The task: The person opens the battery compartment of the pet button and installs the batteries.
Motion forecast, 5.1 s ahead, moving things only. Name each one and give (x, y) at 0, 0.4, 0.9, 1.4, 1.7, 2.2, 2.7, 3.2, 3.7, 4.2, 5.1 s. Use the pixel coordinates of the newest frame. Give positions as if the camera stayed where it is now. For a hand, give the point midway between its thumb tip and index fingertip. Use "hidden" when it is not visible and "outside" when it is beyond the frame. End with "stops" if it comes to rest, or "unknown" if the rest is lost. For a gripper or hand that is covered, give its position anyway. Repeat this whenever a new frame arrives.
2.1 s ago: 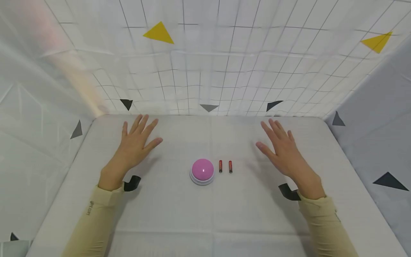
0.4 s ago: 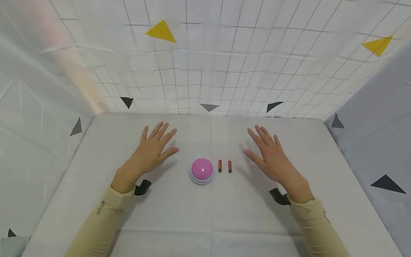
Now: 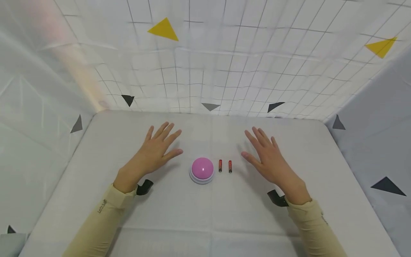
pink and white pet button: (202, 171) (202, 171) (202, 171) (202, 171) (202, 171) (202, 171) (202, 171) (202, 171) (203, 172) (204, 176) (205, 179)

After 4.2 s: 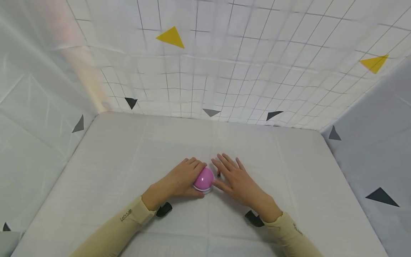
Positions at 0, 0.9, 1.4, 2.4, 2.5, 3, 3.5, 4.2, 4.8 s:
left hand: (209, 180) (211, 184) (211, 184) (210, 175) (210, 174) (211, 172) (211, 171) (212, 174) (214, 174)

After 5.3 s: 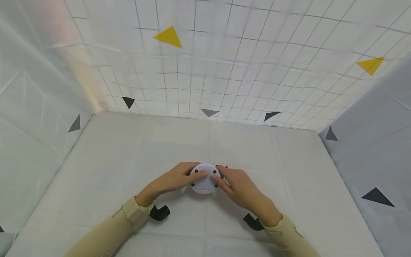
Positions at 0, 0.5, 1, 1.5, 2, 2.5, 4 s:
right hand: (217, 175) (215, 172) (216, 172) (215, 175) (214, 182) (212, 184) (211, 187)

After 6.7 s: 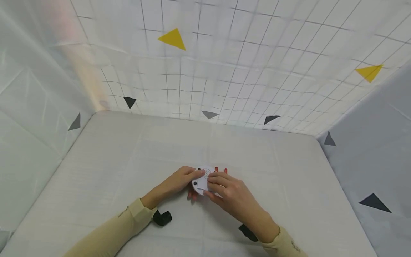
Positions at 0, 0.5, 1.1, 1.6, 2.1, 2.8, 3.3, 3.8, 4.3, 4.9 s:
white battery cover: (205, 185) (205, 186) (206, 186) (207, 185) (212, 180) (221, 172) (226, 169) (228, 168) (232, 167) (235, 168)
right hand: (210, 190) (210, 193) (210, 193) (212, 191) (216, 185) (226, 175) (231, 173) (233, 172) (236, 170) (240, 170)

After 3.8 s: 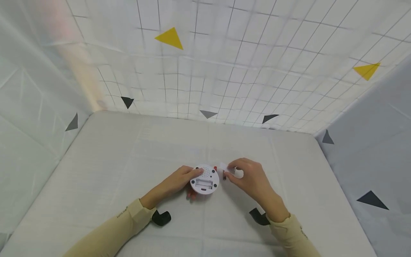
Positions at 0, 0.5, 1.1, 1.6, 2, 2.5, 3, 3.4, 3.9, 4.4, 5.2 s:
white battery cover: (227, 168) (230, 166) (234, 167) stops
right hand: (232, 172) (235, 170) (238, 169) (240, 170) (240, 171) (232, 172) (229, 176) (227, 176) (227, 177) (229, 180) (226, 174)

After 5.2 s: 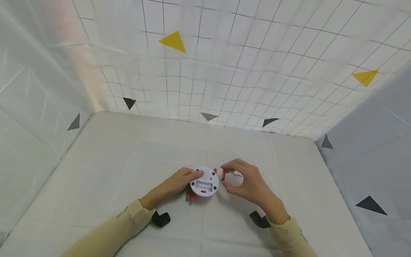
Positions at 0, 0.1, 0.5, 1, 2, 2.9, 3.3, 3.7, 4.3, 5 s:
red and black battery: (223, 175) (222, 175) (215, 183) (211, 186) (209, 185) (208, 185) (207, 185) stops
right hand: (227, 176) (226, 176) (218, 183) (215, 188) (213, 189) (212, 186) (211, 186) (209, 186) (217, 178) (215, 180)

